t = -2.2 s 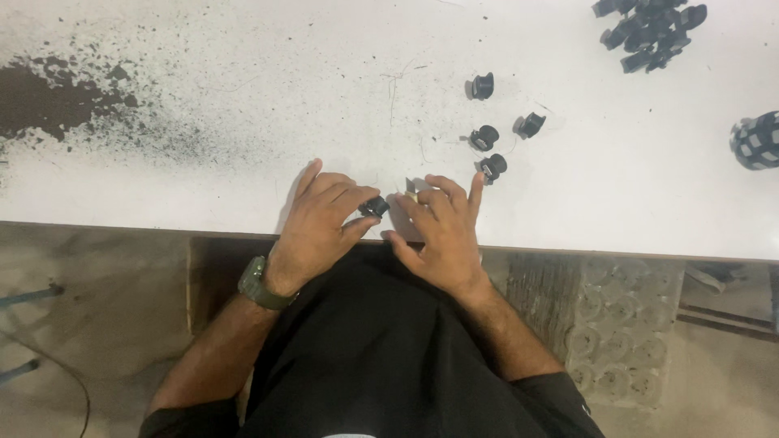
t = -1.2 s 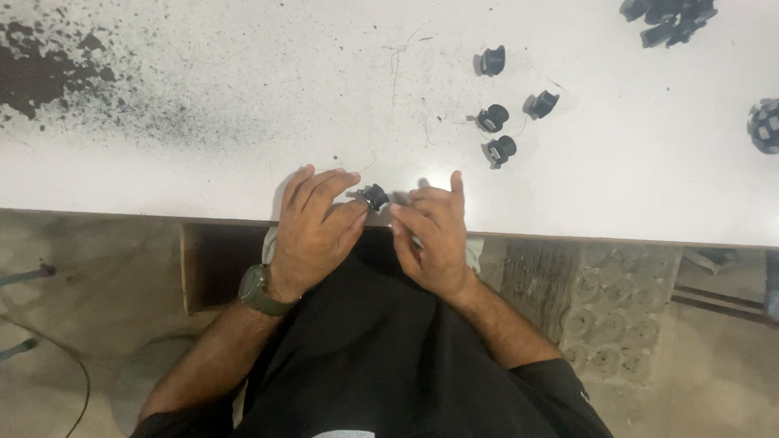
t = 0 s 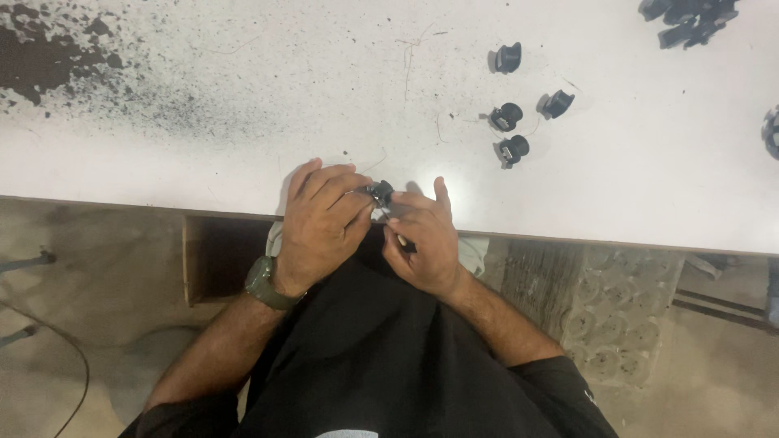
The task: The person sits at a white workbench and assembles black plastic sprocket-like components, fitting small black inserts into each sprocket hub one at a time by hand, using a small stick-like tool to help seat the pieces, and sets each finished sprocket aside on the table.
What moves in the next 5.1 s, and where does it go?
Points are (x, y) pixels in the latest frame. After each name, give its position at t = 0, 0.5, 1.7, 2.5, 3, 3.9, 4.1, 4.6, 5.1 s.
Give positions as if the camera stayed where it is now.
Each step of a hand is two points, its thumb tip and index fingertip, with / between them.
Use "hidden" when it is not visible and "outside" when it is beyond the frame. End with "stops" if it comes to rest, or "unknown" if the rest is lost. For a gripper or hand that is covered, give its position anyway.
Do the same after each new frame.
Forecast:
small blade tool with taped handle: (392, 221) (393, 226) (394, 182) (409, 225) (404, 227) (501, 75) (530, 30) (269, 291) (427, 165)
group of small black spool inserts: (517, 109) (517, 109) (517, 109) (517, 109) (517, 109) (516, 53) (622, 1) hidden hidden
black sprocket with metal hub: hidden hidden (51, 35) (51, 35) (51, 35) (51, 35) (51, 35) (51, 35) (40, 18)
left hand: (369, 207)/(368, 205) (365, 206)/(366, 202) (367, 214)/(365, 212) (373, 209)/(362, 207) (376, 206)/(364, 205) (136, 182)/(131, 188) (68, 207)/(55, 214) (205, 227)/(180, 221) (110, 45)/outside
right hand: (390, 226)/(394, 221) (389, 218)/(386, 215) (381, 221)/(389, 195) (399, 222)/(401, 210) (400, 221)/(397, 214) (488, 99)/(496, 77) (520, 26)/(528, 15) (281, 290)/(287, 276) (427, 174)/(425, 168)

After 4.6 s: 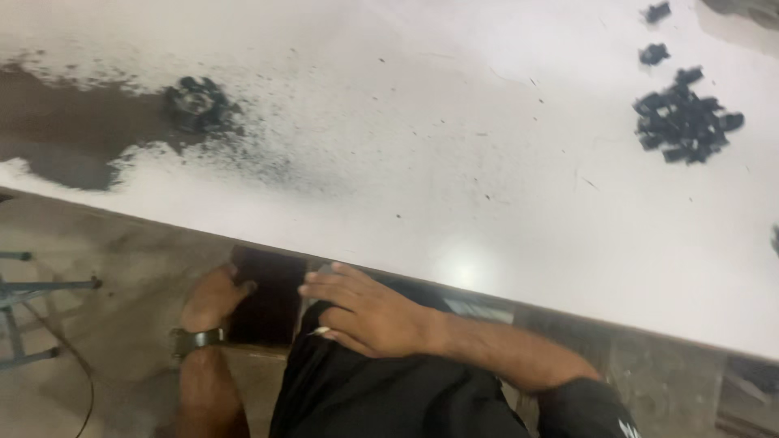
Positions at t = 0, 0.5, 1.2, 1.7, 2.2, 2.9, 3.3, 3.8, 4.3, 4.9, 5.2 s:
small blade tool with taped handle: (320, 331) (468, 238) (473, 243) (468, 250) (446, 260) (450, 256) (446, 257) (454, 249) (452, 248) (450, 244) (449, 253)
black sprocket with metal hub: (197, 105) (201, 102) (412, 245) (428, 245) (421, 249) (423, 244) (423, 243) (425, 244) (423, 247) stops
left hand: (266, 269)/(245, 262) (249, 123)/(150, 29) (416, 275)/(416, 196) (444, 259)/(447, 234) (420, 248)/(421, 236) (421, 245)/(419, 237) (421, 245)/(423, 233) (421, 241)/(413, 227) (418, 240)/(420, 222) (414, 247)/(421, 235) (407, 234)/(411, 226)
right hand: (331, 331)/(337, 319) (467, 245)/(466, 240) (468, 248)/(476, 247) (464, 255)/(476, 244) (439, 261)/(446, 250) (441, 256)/(448, 246) (440, 255)/(444, 248) (449, 248)/(456, 243) (447, 247)/(454, 239) (443, 247)/(449, 238) (440, 252)/(449, 244)

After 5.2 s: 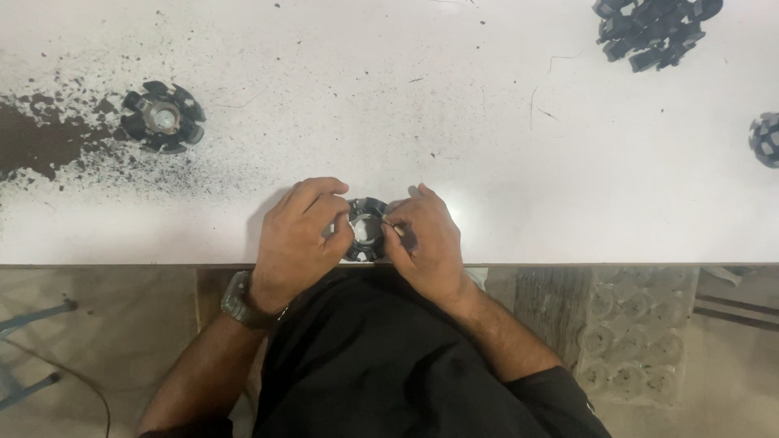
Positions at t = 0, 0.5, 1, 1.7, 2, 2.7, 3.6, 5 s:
small blade tool with taped handle: (396, 227) (394, 229) (394, 232) (388, 244) (386, 243) (387, 243) (479, 194) (404, 227)
black sprocket with metal hub: (364, 229) (363, 230) (363, 232) (365, 234) (367, 233) (370, 232) (553, 123) (553, 123)
black sprocket with metal hub: (162, 117) (162, 117) (162, 117) (162, 117) (162, 117) (162, 117) (271, 172) (376, 210)
left hand: (344, 216)/(345, 206) (356, 201)/(355, 199) (346, 225)/(348, 215) (353, 226)/(354, 214) (349, 230)/(349, 220) (350, 236)/(347, 224) (277, 215)/(197, 119) (374, 215)/(373, 202)
right hand: (387, 226)/(393, 218) (385, 228)/(392, 220) (384, 230)/(390, 220) (377, 246)/(383, 236) (376, 244)/(381, 235) (376, 239)/(379, 234) (476, 200)/(486, 195) (396, 225)/(401, 214)

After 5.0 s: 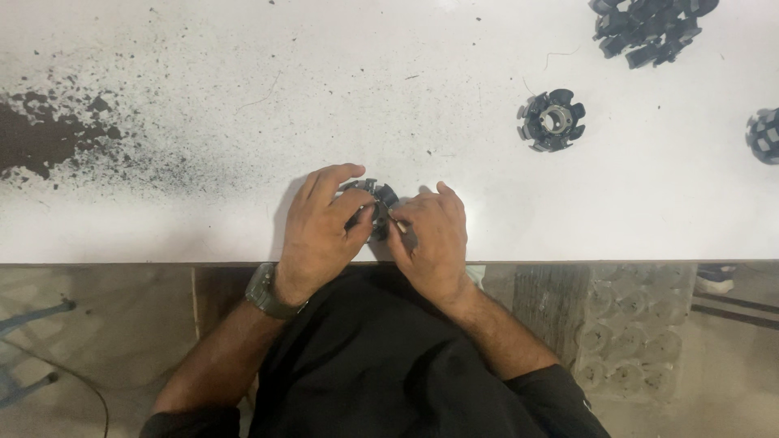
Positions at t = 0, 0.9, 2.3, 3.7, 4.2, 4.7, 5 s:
small blade tool with taped handle: (399, 225) (397, 225) (393, 228) (484, 190) (483, 189) (455, 212) (418, 196)
black sprocket with metal hub: (371, 208) (373, 208) (371, 222) (460, 186) (520, 168) stops
black sprocket with metal hub: hidden (19, 77) (19, 77) (19, 77) (191, 120) (361, 209) (372, 213)
left hand: (369, 213)/(368, 200) (371, 213)/(368, 202) (357, 211)/(356, 200) (148, 90)/(73, 58) (231, 153)/(131, 43) (340, 240)/(353, 148) (385, 254)/(361, 161)
right hand: (391, 222)/(396, 212) (390, 220)/(393, 213) (385, 226)/(390, 219) (467, 186)/(476, 180) (480, 195)/(490, 189) (454, 215)/(465, 208) (417, 203)/(425, 193)

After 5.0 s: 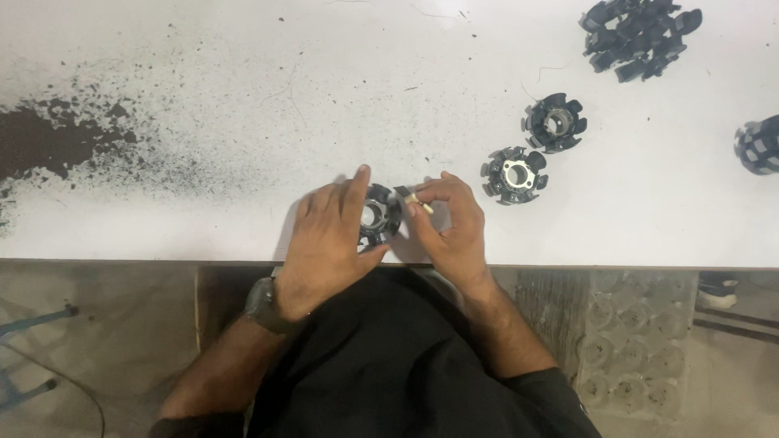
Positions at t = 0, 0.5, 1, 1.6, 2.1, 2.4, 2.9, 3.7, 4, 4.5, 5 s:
small blade tool with taped handle: (415, 200) (411, 224) (399, 230) (393, 242) (397, 240) (395, 241) (404, 233) (399, 235) (394, 242) (392, 245) (387, 245)
black sprocket with metal hub: (371, 215) (372, 227) (360, 230) (362, 229) (363, 226) (362, 224) (355, 230) (368, 236) (367, 235) (361, 235) (357, 236)
left hand: (383, 256)/(361, 166) (381, 235)/(367, 222) (344, 253)/(335, 227) (364, 233)/(360, 222) (368, 228)/(360, 223) (365, 229)/(359, 226) (356, 225)/(347, 208) (362, 224)/(363, 210) (359, 224)/(356, 213) (353, 234)/(356, 216) (354, 234)/(357, 219)
right hand: (414, 206)/(422, 197) (402, 225)/(408, 217) (392, 230)/(397, 221) (385, 239)/(387, 228) (387, 238)/(391, 229) (385, 237)/(386, 229) (396, 230)/(399, 224) (390, 232)/(393, 223) (383, 240)/(385, 232) (382, 241)/(384, 235) (379, 239)/(377, 232)

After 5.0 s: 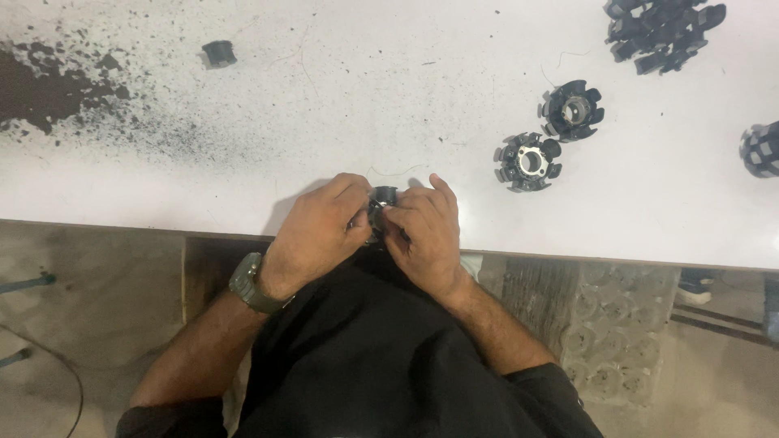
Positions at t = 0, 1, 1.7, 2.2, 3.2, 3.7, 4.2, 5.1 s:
small blade tool with taped handle: (394, 226) (455, 143) (455, 143) (464, 139) (418, 181) (420, 197) (412, 233) (411, 239)
black sprocket with metal hub: (528, 161) (528, 161) (593, 133) (621, 89) stops
black sprocket with metal hub: (381, 214) (423, 204) (653, 129) (693, 110) stops
small black spool insert: (219, 54) (223, 71) (247, 94) (369, 192) (392, 195) (398, 207) stops
left hand: (363, 213)/(366, 198) (248, 73)/(237, 42) (274, 100)/(270, 65) (380, 204)/(367, 181) (381, 219)/(387, 181) (380, 226)/(386, 209) (386, 218)/(386, 207) (381, 218)/(379, 209)
right hand: (387, 220)/(388, 212) (390, 236)/(411, 209) (548, 147)/(590, 132) (447, 143)/(472, 154) (395, 214)/(412, 193) (397, 226)/(416, 208) (407, 234)/(413, 222) (401, 234)/(406, 226)

